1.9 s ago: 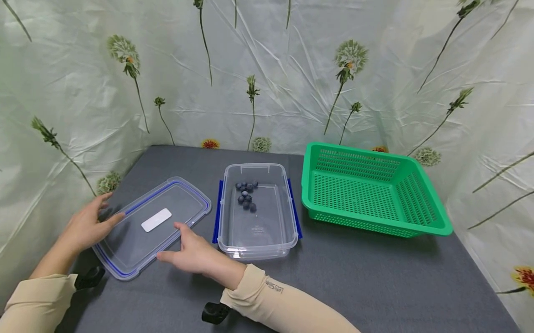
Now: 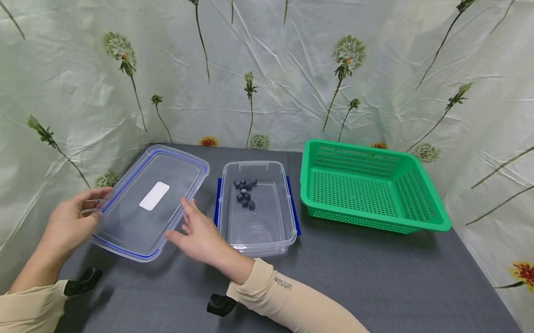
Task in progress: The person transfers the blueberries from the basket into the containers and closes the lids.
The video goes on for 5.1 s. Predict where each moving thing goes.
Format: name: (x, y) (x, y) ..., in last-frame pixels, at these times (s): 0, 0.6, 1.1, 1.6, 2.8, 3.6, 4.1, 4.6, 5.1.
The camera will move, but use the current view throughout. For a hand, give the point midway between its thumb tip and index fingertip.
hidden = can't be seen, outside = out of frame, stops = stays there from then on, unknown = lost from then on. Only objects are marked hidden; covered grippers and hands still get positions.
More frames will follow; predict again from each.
clear plastic lid with blue seal: (153, 200) (174, 184) (208, 181) (241, 181) (257, 179) (253, 150) (254, 150) (257, 170) (256, 192)
left hand: (100, 202) (123, 191) (160, 190) (196, 190) (209, 177) (207, 156) (209, 151) (218, 163) (220, 184)
right hand: (170, 215) (205, 192) (244, 178) (278, 176) (292, 170) (290, 157) (293, 145) (289, 159) (283, 183)

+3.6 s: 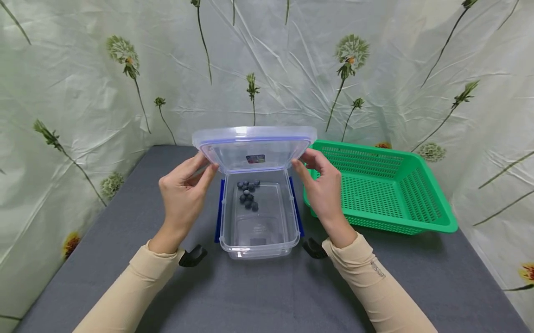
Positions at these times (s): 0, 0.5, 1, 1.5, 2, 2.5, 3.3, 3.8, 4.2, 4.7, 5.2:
clear plastic lid with blue seal: (255, 152) (256, 152) (259, 172) (258, 193) (256, 201) (258, 203) (246, 204) stops
clear plastic container with blue latches: (259, 210) (259, 210) (259, 210) (259, 210) (259, 210) (259, 210) (247, 211) stops
left hand: (209, 157) (211, 153) (220, 165) (223, 186) (222, 194) (225, 197) (214, 196) (213, 197) (212, 200) stops
right hand: (292, 158) (296, 146) (292, 160) (285, 184) (282, 189) (283, 195) (272, 197) stops

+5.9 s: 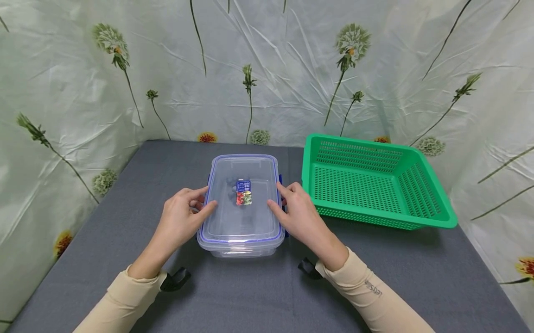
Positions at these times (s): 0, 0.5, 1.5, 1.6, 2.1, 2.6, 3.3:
left hand: (207, 196) (208, 200) (201, 205) (202, 208) (200, 203) (206, 202) (208, 199)
right hand: (270, 193) (268, 195) (279, 202) (279, 202) (278, 201) stops

